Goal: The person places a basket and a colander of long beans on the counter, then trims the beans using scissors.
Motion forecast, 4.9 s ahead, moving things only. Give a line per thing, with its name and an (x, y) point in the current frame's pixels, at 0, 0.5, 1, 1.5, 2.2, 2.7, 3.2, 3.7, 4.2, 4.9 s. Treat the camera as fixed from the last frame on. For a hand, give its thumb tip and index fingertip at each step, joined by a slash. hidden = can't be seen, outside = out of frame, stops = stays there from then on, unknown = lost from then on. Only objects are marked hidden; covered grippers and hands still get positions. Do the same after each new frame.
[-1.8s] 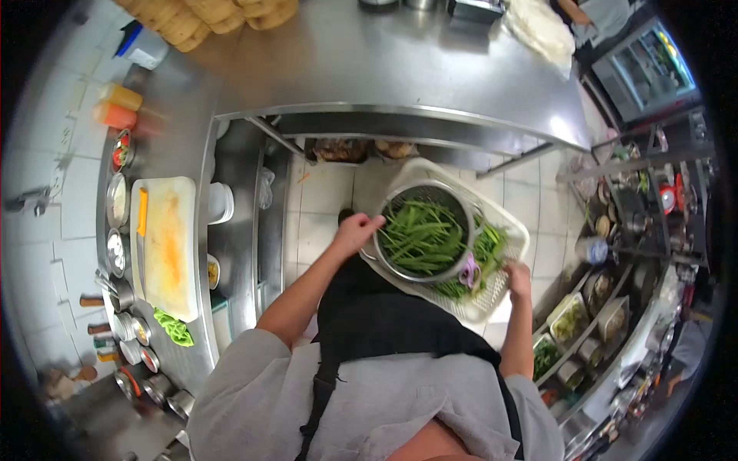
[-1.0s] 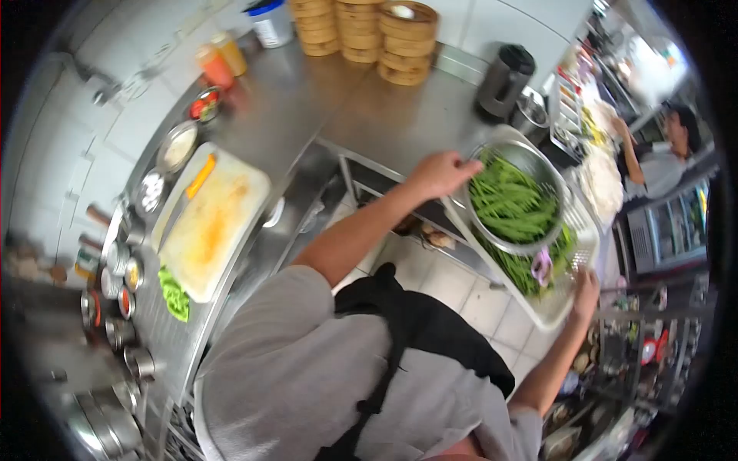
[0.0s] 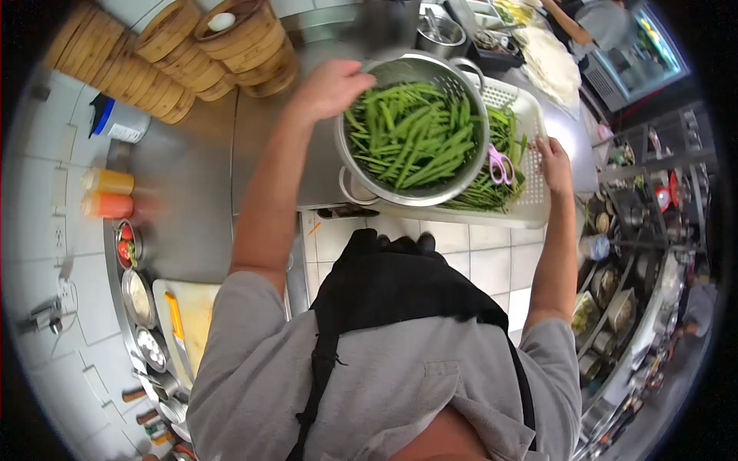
steel colander of long beans: (413, 128) (284, 81) (287, 133) (294, 140) stops
pink-handled scissors: (494, 157) (494, 157) (486, 149) (491, 152) (488, 149) (471, 137) (481, 131) (489, 132) (464, 151) (464, 145)
handful of green long beans: hidden hidden hidden hidden hidden (459, 106) (457, 105) (455, 103) (448, 103) (463, 122)
left hand: (375, 77)/(366, 84) (221, 79)/(224, 82) (243, 136)/(244, 140) (255, 93)/(238, 93) (440, 126)/(427, 119) (460, 106)/(462, 104) (458, 109)/(458, 106) (456, 109)/(457, 105) (448, 107)/(448, 105) (461, 125)/(459, 122)
right hand: (538, 137)/(535, 143) (513, 149)/(516, 142) (501, 159)/(502, 152) (515, 159)/(507, 144) (531, 153)/(529, 132) (491, 152)/(486, 133) (511, 136)/(493, 124) (524, 132)/(497, 125) (487, 160)/(482, 148) (489, 156)/(482, 145)

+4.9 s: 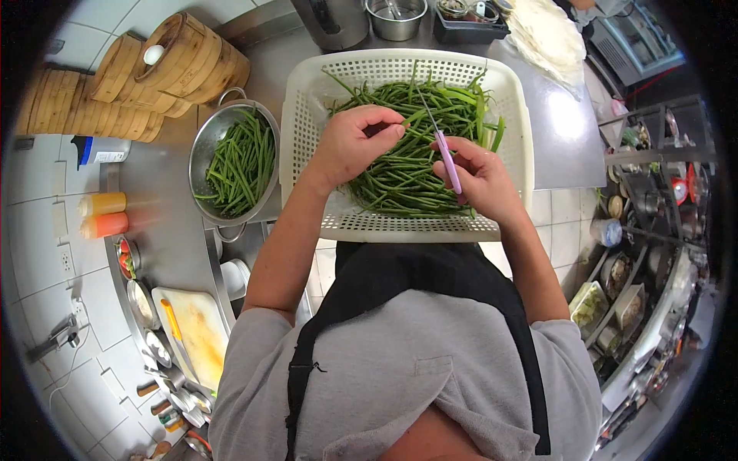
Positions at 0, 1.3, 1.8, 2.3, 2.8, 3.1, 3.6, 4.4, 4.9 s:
pink-handled scissors: (438, 135) (439, 139) (433, 139) (447, 131) (431, 147) (424, 150) (424, 152) (434, 143) (432, 143)
handful of green long beans: (404, 123) (360, 88) (375, 105) (374, 139) (373, 115) (386, 129) (384, 139) (350, 104) (363, 111)
left hand: (399, 128)/(400, 122) (349, 82)/(351, 81) (379, 102)/(381, 103) (377, 144)/(369, 140) (381, 114)/(382, 119) (401, 132)/(398, 135) (398, 142)/(392, 145) (352, 89)/(362, 95) (358, 91)/(368, 100)
right hand: (436, 165)/(431, 149) (437, 164)/(432, 154) (434, 168)/(429, 159) (440, 151)/(437, 151) (432, 172)/(427, 163) (425, 179)/(424, 170) (425, 179)/(424, 176) (432, 167)/(426, 163) (433, 172)/(427, 163)

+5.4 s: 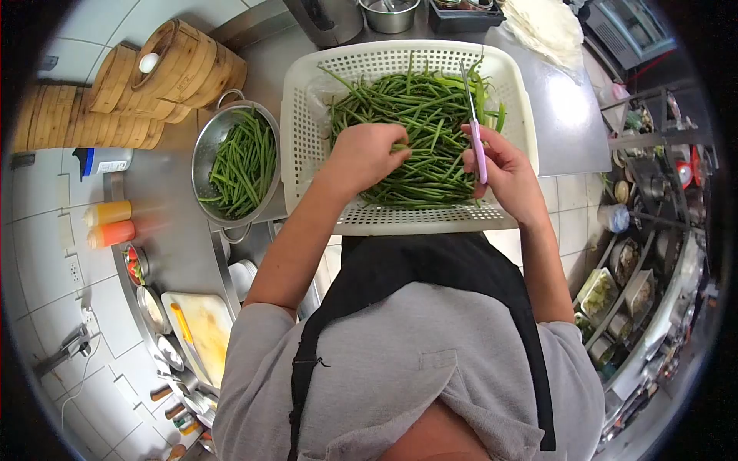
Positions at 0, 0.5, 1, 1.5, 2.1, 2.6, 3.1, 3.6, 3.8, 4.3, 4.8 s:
pink-handled scissors: (474, 123) (460, 138) (440, 138) (441, 144) (430, 148) (433, 144) (433, 142) (439, 141) (431, 147) (431, 145) (440, 139)
handful of green long beans: (400, 146) (364, 120) (378, 138) (352, 115) (356, 119) (312, 69) (352, 76) (353, 107) (366, 125) (373, 135) (345, 105)
left hand: (409, 147)/(402, 138) (380, 127)/(368, 125) (392, 140)/(385, 139) (374, 117)/(373, 118) (378, 114)/(376, 114) (321, 62)/(316, 68) (366, 77)/(350, 73) (370, 104)/(377, 113) (380, 128)/(381, 135) (389, 140)/(386, 146) (346, 96)/(354, 93)
right hand: (468, 151)/(462, 127) (459, 163)/(450, 147) (442, 165)/(430, 154) (443, 173)/(434, 160) (430, 180)/(421, 163) (434, 176)/(426, 160) (433, 173)/(426, 157) (441, 169)/(428, 154) (434, 176)/(423, 160) (433, 174)/(426, 160) (440, 166)/(430, 154)

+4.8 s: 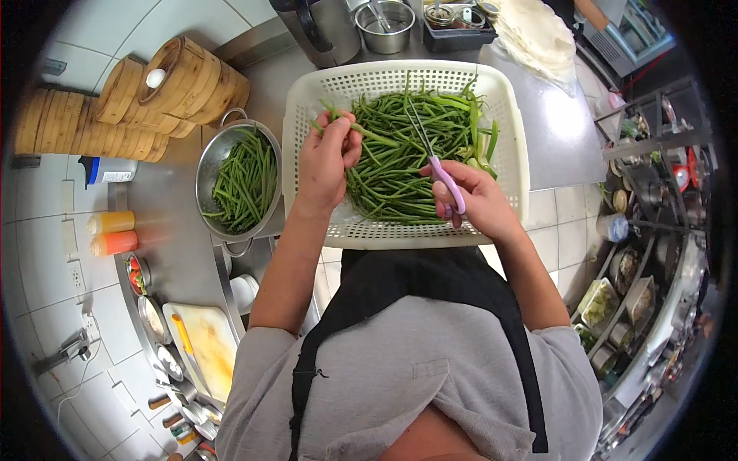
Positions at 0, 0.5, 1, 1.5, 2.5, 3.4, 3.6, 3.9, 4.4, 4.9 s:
pink-handled scissors: (432, 158) (428, 162) (446, 154) (508, 133) (437, 149) (436, 151) (437, 152) (430, 154) (434, 161) (461, 140)
handful of green long beans: (343, 127) (351, 129) (332, 145) (397, 130) (368, 164) (369, 139) (349, 136) (358, 138) (353, 135) (403, 171)
left hand: (343, 117)/(351, 115) (357, 125)/(365, 121) (335, 118)/(341, 123) (414, 136)/(395, 135) (376, 163)/(365, 158) (387, 140)/(385, 138) (346, 116)/(359, 115) (353, 122)/(366, 116) (353, 123)/(364, 133) (400, 178)/(393, 167)
right hand: (432, 184)/(423, 172) (428, 192)/(418, 176) (439, 186)/(432, 159) (482, 155)/(494, 140) (442, 179)/(445, 173) (441, 180)/(441, 180) (439, 178)/(436, 180) (433, 179)/(431, 184) (437, 192)/(439, 197) (461, 167)/(455, 171)

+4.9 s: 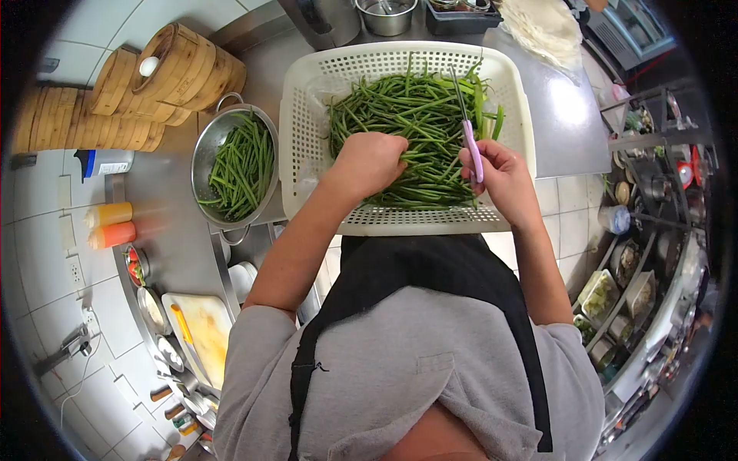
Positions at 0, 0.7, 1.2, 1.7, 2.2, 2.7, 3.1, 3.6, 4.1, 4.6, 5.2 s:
pink-handled scissors: (466, 123) (444, 144) (443, 142) (442, 148) (442, 143) (440, 143) (444, 144) (458, 131) (464, 122) (467, 121) (447, 139)
handful of green long beans: (405, 156) (381, 151) (381, 131) (376, 119) (372, 118) hidden hidden hidden hidden hidden hidden
left hand: (401, 162)/(395, 150) (391, 162)/(377, 154) (404, 141)/(400, 135) (391, 114)/(396, 107) (393, 112)/(399, 114) (229, 133)/(219, 135) (352, 127)/(321, 134) (377, 137)/(381, 118) (351, 116)/(345, 106) (391, 112)/(390, 104) (401, 135)/(400, 126)
right hand: (465, 152)/(459, 156) (449, 174)/(449, 176) (446, 174)/(448, 177) (444, 180)/(444, 177) (445, 174)/(447, 176) (444, 174)/(447, 176) (443, 175)/(445, 175) (454, 160)/(452, 161) (462, 152)/(457, 155) (466, 149)/(461, 152) (448, 169)/(450, 172)

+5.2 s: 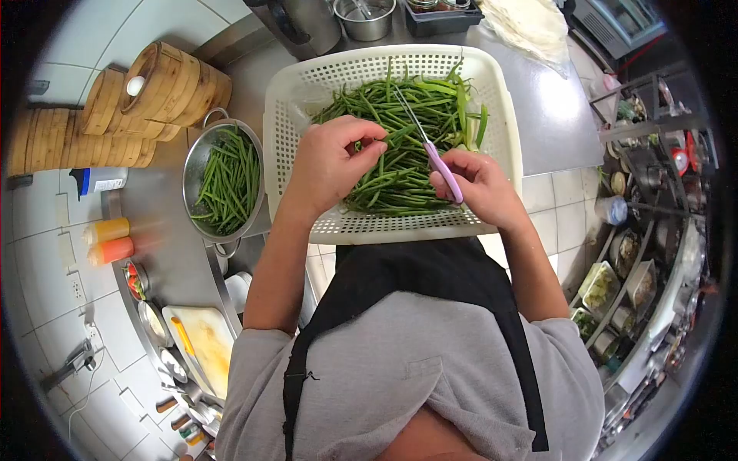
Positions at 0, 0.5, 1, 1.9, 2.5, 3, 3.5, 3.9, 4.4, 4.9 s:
pink-handled scissors: (428, 144) (437, 137) (426, 148) (438, 133) (428, 147) (418, 153) (428, 146) (422, 153) (417, 154) (448, 127)
small bunch of green long beans: (381, 139) (344, 113) (354, 125) (372, 161) (369, 152) (384, 160) (348, 123) (360, 127) (328, 114) (380, 77)
left hand: (380, 144)/(379, 134) (357, 117)/(351, 114) (364, 121)/(361, 121) (378, 170)/(368, 159) (383, 149)/(358, 160) (399, 162)/(375, 167) (347, 114)/(362, 112) (362, 121)/(378, 118) (326, 99)/(339, 103) (395, 79)/(382, 81)
right hand: (429, 174)/(433, 177) (435, 166)/(435, 167) (428, 179)/(433, 183) (437, 162)/(437, 165) (428, 177)/(432, 177) (423, 187)/(432, 182) (426, 178)/(431, 175) (424, 187)/(429, 181) (424, 185)/(432, 186) (444, 159)/(443, 162)

